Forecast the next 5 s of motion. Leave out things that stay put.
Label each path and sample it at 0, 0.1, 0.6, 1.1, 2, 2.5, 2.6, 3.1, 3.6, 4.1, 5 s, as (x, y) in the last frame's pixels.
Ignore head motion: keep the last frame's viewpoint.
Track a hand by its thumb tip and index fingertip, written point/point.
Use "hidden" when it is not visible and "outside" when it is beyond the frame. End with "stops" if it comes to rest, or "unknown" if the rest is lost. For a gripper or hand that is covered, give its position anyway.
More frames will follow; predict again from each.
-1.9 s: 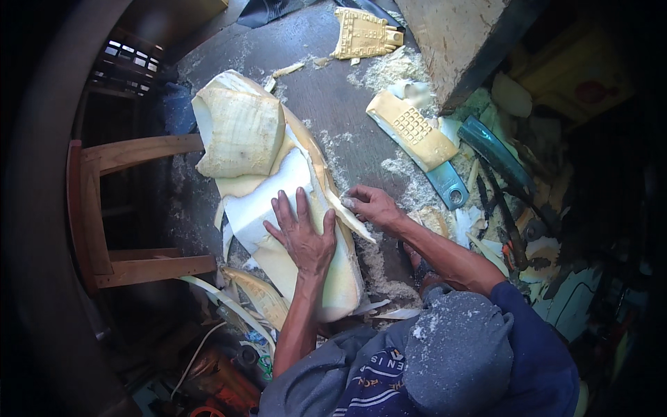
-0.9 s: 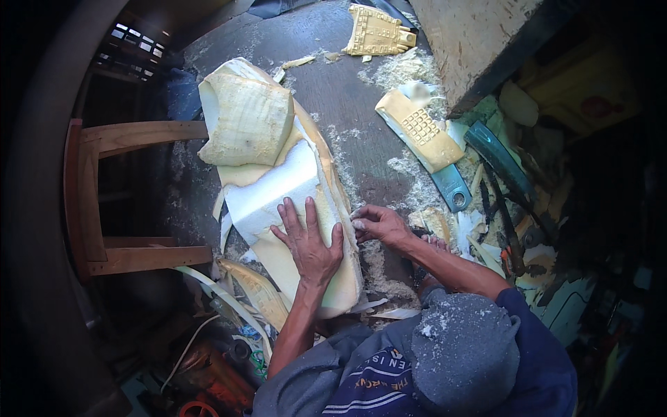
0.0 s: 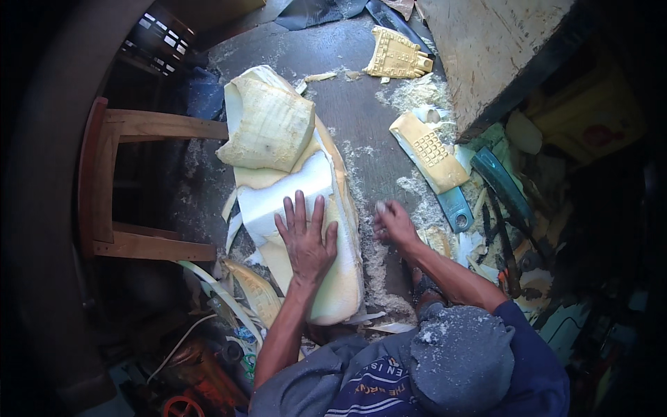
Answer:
long knife with wooden handle: (502, 238) (502, 238) (502, 238) (502, 238) (502, 238) (502, 238) (502, 238) (492, 238) (419, 255) (348, 185) (350, 185)
left hand: (335, 225)/(321, 198) (334, 219)/(323, 193) (328, 195)/(320, 168) (332, 193)/(327, 175) (323, 188)/(319, 162) (308, 176)/(308, 153) (309, 155)/(307, 133) (339, 176)/(342, 169) (324, 161)/(308, 137) stops
right hand: (376, 204)/(376, 209) (369, 190)/(363, 197) (350, 163)/(349, 163) (337, 161)/(335, 162) (312, 159)/(318, 141) (377, 245)/(381, 214) (430, 221)/(433, 204) (497, 292)/(506, 280) (417, 275)/(426, 245) (385, 253)/(386, 230) (393, 259)/(394, 238)

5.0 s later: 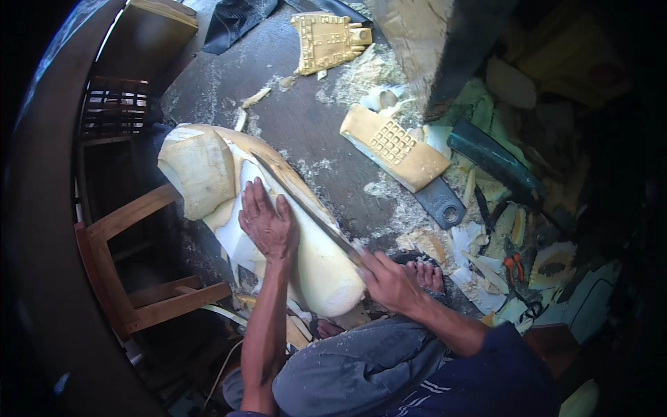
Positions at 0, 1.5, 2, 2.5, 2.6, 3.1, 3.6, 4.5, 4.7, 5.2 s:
long knife with wooden handle: (311, 214) (307, 209) (304, 203) (306, 198) (318, 193) (301, 132) (420, 163) (322, 227) (321, 226) (308, 211)
thin foam sliver: hidden hidden hidden (306, 188) (306, 188) (331, 199) (451, 252) hidden hidden hidden
left hand: (281, 197)/(256, 179) (281, 197)/(259, 176) (285, 197)/(263, 174) (283, 196)/(261, 174) (284, 199)/(262, 177) (308, 233)/(284, 210) (324, 233)/(319, 219) (286, 214)/(273, 197) stops
right hand: (372, 280)/(369, 256) (367, 271)/(363, 248) (350, 233)/(341, 209) (350, 231)/(346, 211) (352, 224)/(352, 202) (324, 168)/(329, 154) (475, 231)/(484, 213) (392, 277)/(387, 251) (394, 282)/(389, 255) (375, 266)/(369, 239)

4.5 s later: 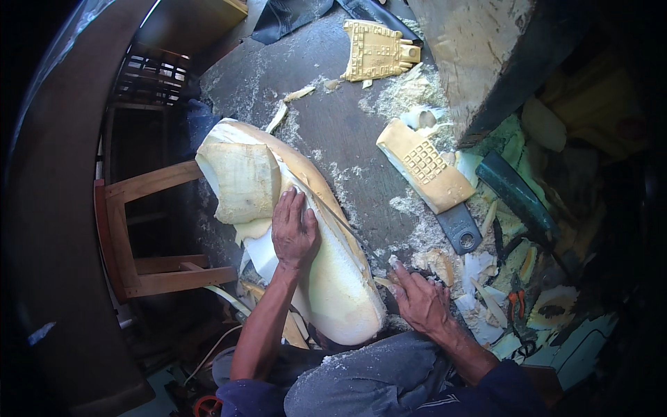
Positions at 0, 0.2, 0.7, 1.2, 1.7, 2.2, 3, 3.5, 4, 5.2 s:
long knife with wooden handle: (342, 231) (341, 230) (331, 213) (374, 227) (492, 246) (479, 249) (489, 266) stops
wide flat metal blade: (459, 227) (459, 227) (459, 227) (459, 227) (459, 227) (459, 227) (461, 195) (583, 260) (591, 267) (369, 236)
yellow foam slab with grid pattern: (424, 165) (424, 165) (424, 165) (424, 165) (424, 165) (424, 165) (455, 157) hidden hidden hidden
small foam scrap: hidden hidden hidden (306, 183) (318, 144) (353, 153) hidden hidden hidden hidden
left hand: (310, 212)/(301, 194) (311, 211)/(302, 192) (314, 211)/(305, 192) (312, 209)/(301, 191) (325, 155)/(318, 149) (364, 205)/(347, 168) (370, 227)/(357, 216) (425, 262)/(427, 230) (308, 231)/(292, 205) (319, 212)/(303, 192)
right hand: (400, 291)/(401, 265) (402, 296)/(402, 269) (387, 278)/(387, 251) (402, 275)/(408, 252) (481, 282)/(487, 275) (469, 234)/(486, 209) (492, 248)/(494, 232) (583, 294)/(584, 288) (559, 299)/(566, 294) (380, 253)/(387, 241)

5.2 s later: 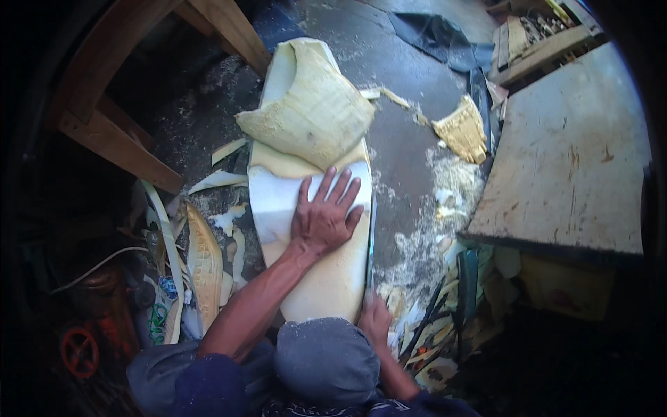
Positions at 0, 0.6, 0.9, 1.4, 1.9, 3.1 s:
wide flat metal blade: (372, 250) (375, 222) (374, 208) (370, 225) (368, 207) (362, 227)
left hand: (358, 205)/(356, 178) (360, 209)/(357, 180) (359, 209)/(356, 182) (351, 208)/(352, 180) (343, 207)/(345, 179) (342, 201)/(345, 173)
right hand: (371, 269)/(370, 260) (375, 257)/(371, 251) (374, 264)/(374, 249) (365, 268)/(371, 251) (362, 265)/(365, 246) (356, 273)/(358, 261)

